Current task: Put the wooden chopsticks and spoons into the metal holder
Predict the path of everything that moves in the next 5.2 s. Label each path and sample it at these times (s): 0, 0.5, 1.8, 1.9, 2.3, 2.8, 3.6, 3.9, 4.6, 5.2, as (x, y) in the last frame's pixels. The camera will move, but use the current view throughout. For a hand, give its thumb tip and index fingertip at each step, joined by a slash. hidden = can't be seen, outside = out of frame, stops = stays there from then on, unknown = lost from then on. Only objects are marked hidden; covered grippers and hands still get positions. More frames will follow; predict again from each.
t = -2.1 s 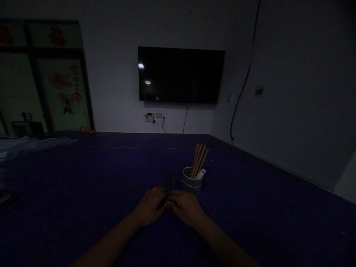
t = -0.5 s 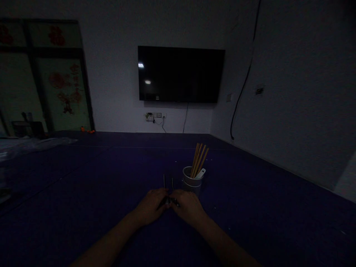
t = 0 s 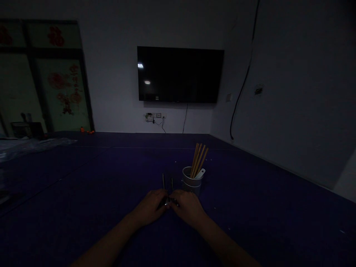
metal spoon: (165, 187) (164, 186) (168, 178) (170, 178) (178, 180) (181, 184) (176, 184) (177, 183) (175, 182) (209, 170)
left hand: (168, 207)/(170, 201) (169, 206)/(168, 203) (170, 208)/(174, 198) (172, 210)/(175, 201) (172, 214)/(180, 209) (171, 206)/(176, 208) (168, 198)/(174, 194) (167, 199)/(174, 192) (164, 196)/(170, 187) (164, 196)/(169, 189)
right hand: (171, 203)/(169, 202) (170, 202)/(169, 203) (173, 188)/(169, 181) (174, 187)/(170, 180) (178, 182)/(174, 185) (181, 181)/(180, 189) (183, 183)/(178, 185) (185, 183)/(179, 184) (180, 183)/(173, 181) (218, 173)/(211, 176)

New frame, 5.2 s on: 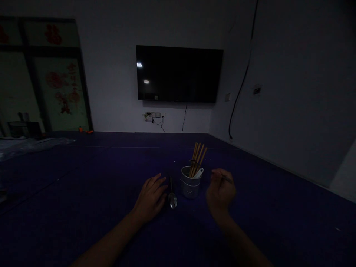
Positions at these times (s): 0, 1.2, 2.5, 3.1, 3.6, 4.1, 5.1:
metal spoon: (209, 168) (201, 170) (199, 176) stops
metal spoon: (172, 193) (172, 193) (172, 193) (172, 193) (172, 193) (172, 193) (171, 186)
left hand: (163, 195)/(168, 188) (164, 197)/(169, 193) (167, 200)/(171, 198) (167, 202)/(172, 200) (168, 201)/(169, 200) (164, 200)/(167, 202) (165, 202)/(168, 203)
right hand: (217, 172)/(210, 175) (203, 169)/(199, 175) (199, 170)/(197, 173) (199, 170)/(203, 166) (168, 197)/(168, 196) (169, 205)/(167, 199) (171, 203)/(167, 199)

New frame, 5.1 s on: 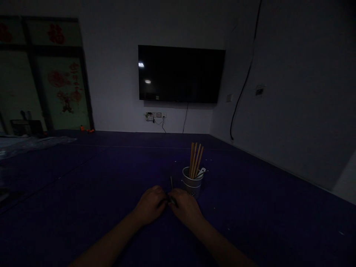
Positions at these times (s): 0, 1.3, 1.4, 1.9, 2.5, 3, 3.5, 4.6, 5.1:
metal spoon: (172, 187) (171, 187) (171, 187) (171, 187) (169, 188) (167, 187) (164, 177) (164, 181) (168, 190)
left hand: (165, 203)/(168, 204) (164, 203)/(166, 204) (164, 203)/(166, 204) (164, 203)/(167, 202) (164, 202)/(170, 183) (163, 202)/(169, 182) (162, 198)/(168, 178) (160, 191)/(167, 185) (160, 195)/(169, 192)
right hand: (171, 204)/(167, 199) (171, 204)/(163, 200) (171, 204)/(163, 199) (173, 201)/(162, 197) (173, 195)/(163, 194) (170, 198)/(159, 194) (168, 200)/(159, 194) (168, 197)/(162, 194) (169, 193)/(166, 189)

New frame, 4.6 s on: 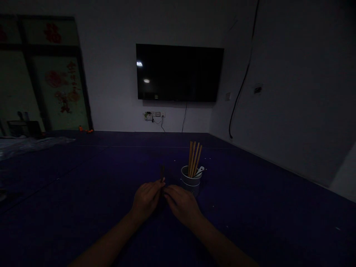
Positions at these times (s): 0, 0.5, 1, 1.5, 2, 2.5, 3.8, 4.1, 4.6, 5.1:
metal spoon: (162, 180) (167, 188) (167, 190) (193, 175) (195, 173) (195, 172) (192, 174) (195, 176) (195, 176) hidden
left hand: (158, 190)/(166, 184) (159, 194)/(168, 190) (160, 193)/(167, 190) (159, 193)/(165, 194) (160, 195)/(166, 196) (160, 196)/(166, 197) (161, 198)/(166, 201) stops
right hand: (167, 195)/(161, 193) (168, 192)/(165, 187) (170, 197)/(164, 194) (196, 178)/(191, 175) (195, 172)/(191, 175) (191, 173)/(188, 177) (188, 175)/(188, 171) (206, 173)/(204, 165) (221, 170)/(214, 164) (195, 192)/(190, 175)

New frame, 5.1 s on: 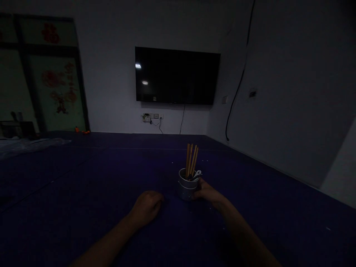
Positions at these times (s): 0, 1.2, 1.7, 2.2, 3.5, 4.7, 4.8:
metal holder: (188, 185) (222, 177) (223, 177) (221, 177) (224, 178) stops
left hand: (157, 202)/(164, 204) (158, 203)/(163, 205) (158, 203)/(163, 205) (157, 202)/(162, 204) (165, 209)/(171, 203) (164, 205)/(167, 206) (164, 205)/(167, 205)
right hand: (192, 194)/(187, 178) (211, 175)/(227, 174) (212, 177)/(228, 176) (210, 176)/(232, 173) (171, 200)/(158, 191) (204, 177)/(204, 177) (209, 177)/(213, 178)

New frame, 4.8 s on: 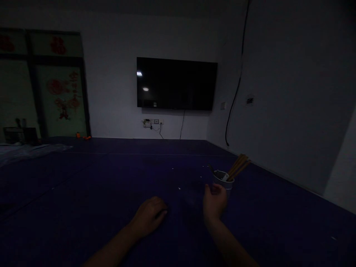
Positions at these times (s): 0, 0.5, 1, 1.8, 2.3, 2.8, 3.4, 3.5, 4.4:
metal holder: (224, 184) (223, 185) (222, 184) (167, 193) (158, 195) (162, 197) stops
bunch of wooden chopsticks: (238, 168) (238, 168) (238, 168) (238, 168) (238, 168) (238, 168) (238, 168) (238, 168) (155, 175)
left hand: (165, 213)/(168, 213) (165, 212)/(167, 214) (164, 212)/(167, 212) (169, 213)/(161, 184) (166, 206)/(157, 182) (166, 207)/(160, 187) (158, 203)/(159, 189) (157, 200)/(158, 189) (162, 165)/(162, 172)
right hand: (209, 184)/(212, 184) (212, 181)/(239, 184) (212, 182)/(229, 180) (165, 203)/(171, 184) (161, 206)/(166, 188) (156, 208)/(163, 191) (157, 206)/(163, 190) (158, 206)/(163, 190) (157, 209)/(163, 187)

